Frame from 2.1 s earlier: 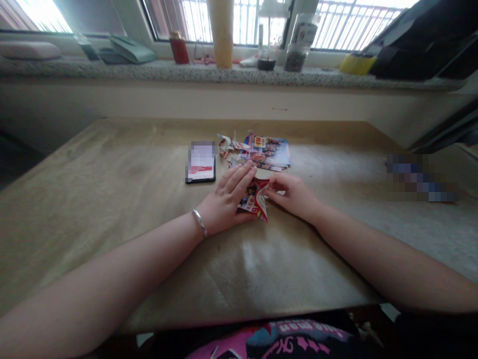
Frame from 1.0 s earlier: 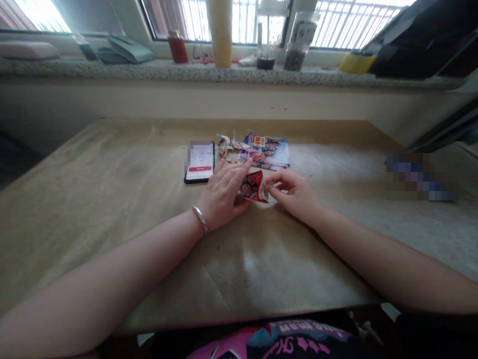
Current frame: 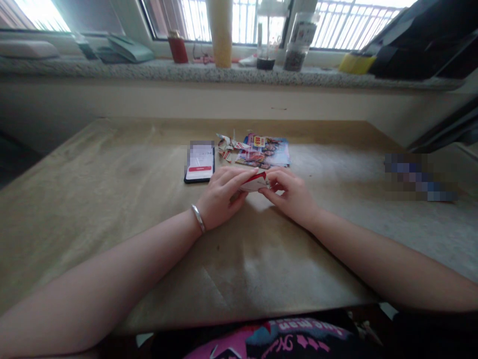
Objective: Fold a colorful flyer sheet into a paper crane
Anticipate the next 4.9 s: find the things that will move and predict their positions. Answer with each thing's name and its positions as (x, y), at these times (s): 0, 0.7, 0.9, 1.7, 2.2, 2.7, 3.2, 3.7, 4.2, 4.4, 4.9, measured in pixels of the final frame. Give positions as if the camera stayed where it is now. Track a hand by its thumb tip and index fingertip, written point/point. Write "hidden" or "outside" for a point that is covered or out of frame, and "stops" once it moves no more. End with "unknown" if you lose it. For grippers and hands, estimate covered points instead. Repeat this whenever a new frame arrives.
left hand: (245, 192)/(259, 172) (247, 188)/(252, 180) (247, 187)/(252, 183) (252, 190)/(250, 188) (247, 187)/(252, 186) (248, 188)/(249, 189) (247, 189)/(247, 189) (248, 187)/(246, 187) (244, 186)/(244, 184) stops
right hand: (261, 190)/(261, 186) (261, 195)/(257, 186) (262, 193)/(256, 188) (264, 189)/(260, 189) (262, 189)/(261, 190) (262, 190)/(258, 188) (265, 190)/(260, 189) (265, 191)/(260, 188) (267, 187)/(263, 183) stops

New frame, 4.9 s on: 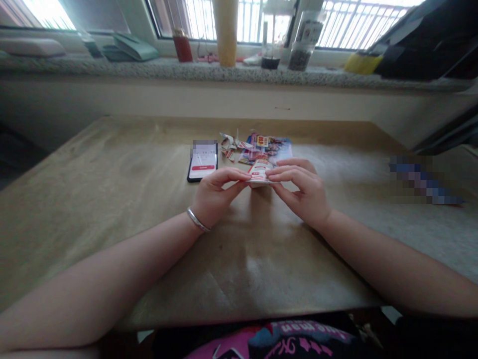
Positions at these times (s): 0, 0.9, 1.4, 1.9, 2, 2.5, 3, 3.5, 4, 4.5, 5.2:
folded colorful flyer sheet: (259, 176) (258, 182) (258, 179) (257, 178) (257, 179) (258, 185) (258, 181) (257, 179) (258, 190) stops
left hand: (250, 184)/(249, 182) (249, 186)/(246, 184) (252, 189)/(250, 189) (253, 191)/(250, 190) (253, 189)/(249, 189) (255, 192)/(251, 194) (258, 191)/(254, 191) (258, 191)/(252, 193) (256, 190)/(251, 192) (257, 191)/(252, 193) (259, 194)/(252, 194)
right hand: (273, 184)/(271, 183) (273, 184)/(269, 179) (268, 189)/(267, 188) (269, 188)/(268, 190) (270, 188)/(268, 189) (265, 189)/(265, 190) (265, 191)/(265, 193) stops

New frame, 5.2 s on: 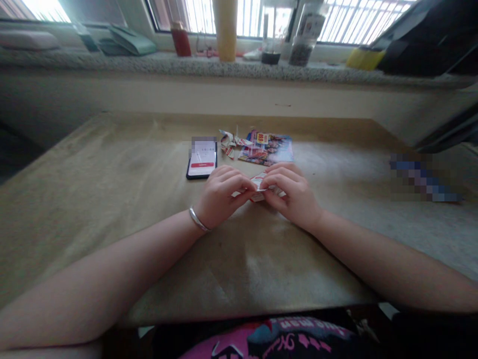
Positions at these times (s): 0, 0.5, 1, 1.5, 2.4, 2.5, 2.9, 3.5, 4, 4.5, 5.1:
folded colorful flyer sheet: (258, 186) (257, 181) (257, 182) (256, 185) (258, 185) (258, 184) (260, 178) (258, 169) (256, 177) (257, 175) (256, 183)
left hand: (258, 191)/(252, 192) (250, 184)/(244, 186) (256, 189)/(250, 186) (256, 191)/(252, 194) (254, 192)/(247, 196) (254, 192)/(247, 196) (255, 191)/(249, 188) (243, 181)/(245, 184) (244, 186)/(244, 186) (243, 189)/(242, 190) (244, 193)/(250, 187)
right hand: (264, 190)/(262, 191) (268, 185)/(266, 187) (265, 186)/(261, 188) (263, 192)/(261, 194) (272, 192)/(271, 194) (271, 191)/(271, 194) (273, 188)/(272, 191) (269, 187)/(269, 189) (270, 184)/(269, 183) (269, 187)/(269, 186) (270, 199)/(268, 202)

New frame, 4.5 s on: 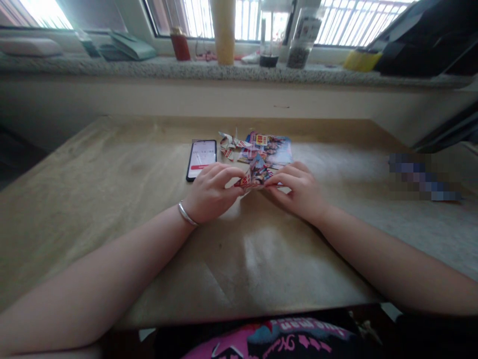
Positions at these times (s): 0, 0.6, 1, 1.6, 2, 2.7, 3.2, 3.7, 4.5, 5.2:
folded colorful flyer sheet: (256, 176) (255, 184) stops
left hand: (242, 190)/(241, 191) (243, 194)/(249, 188) (240, 188)/(235, 192) (251, 211)/(257, 208) (250, 208)/(257, 208) (250, 212)/(262, 211) (251, 216)/(263, 211) (251, 216)/(264, 210) (252, 216)/(265, 207) (253, 221)/(259, 205)
right hand: (268, 188)/(268, 187) (269, 200)/(268, 202) (270, 202)/(268, 204) (271, 200)/(263, 201) (267, 197)/(265, 200) (270, 187)/(269, 187) (273, 184)/(271, 185) (267, 179)/(267, 181) (269, 179)/(270, 177) (266, 185)/(268, 167)

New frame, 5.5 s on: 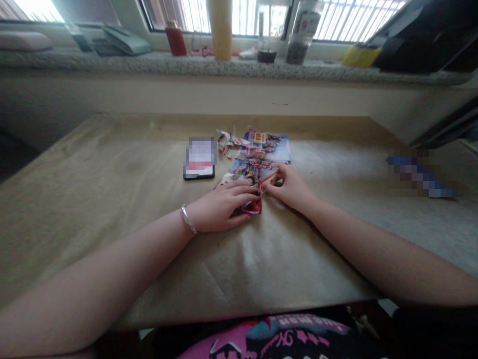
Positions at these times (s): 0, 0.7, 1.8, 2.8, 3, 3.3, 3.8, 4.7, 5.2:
folded colorful flyer sheet: (251, 181) (251, 191) (249, 184) (251, 181) (251, 180) (251, 180) (255, 176) stops
left hand: (251, 218)/(262, 200) (250, 212)/(256, 171) (250, 191)/(249, 179) (252, 187)/(252, 186) (254, 188)/(252, 185) (255, 191)/(253, 190) (249, 185)/(247, 184) (247, 182)/(245, 184) (245, 181)/(244, 184)
right hand: (263, 186)/(266, 175) (261, 192)/(259, 177) (261, 186)/(257, 187) (259, 189)/(258, 188) (259, 190)/(260, 190) (257, 193)/(258, 191) (263, 187)/(261, 187) (267, 185)/(266, 184) (271, 184)/(270, 185)

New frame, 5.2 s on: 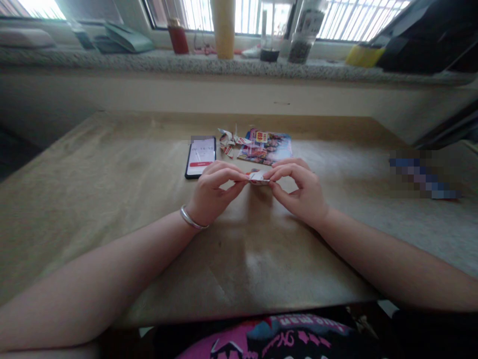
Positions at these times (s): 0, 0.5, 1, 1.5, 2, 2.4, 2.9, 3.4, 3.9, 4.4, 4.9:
folded colorful flyer sheet: (258, 177) (258, 177) (256, 175) (255, 177) (255, 186) (255, 187) (255, 185) (255, 185) (257, 183) (257, 173) (252, 169)
left hand: (247, 181)/(246, 183) (246, 181)/(246, 182) (252, 184)/(247, 186) (255, 186)/(250, 188) (258, 190)/(252, 194) (255, 191)/(247, 197) (255, 191)/(247, 197) (257, 191)/(247, 197) (255, 190)/(246, 195) (243, 180)/(245, 183) (239, 181)/(241, 185)
right hand: (273, 183)/(272, 184) (275, 181)/(272, 183) (269, 181)/(267, 183) (265, 186)/(264, 188) (263, 191)/(260, 193) (261, 192)/(258, 194) (267, 189)/(264, 192) (265, 190)/(262, 193) (269, 188)/(267, 191) (271, 185)/(268, 187) (268, 182)/(267, 184)

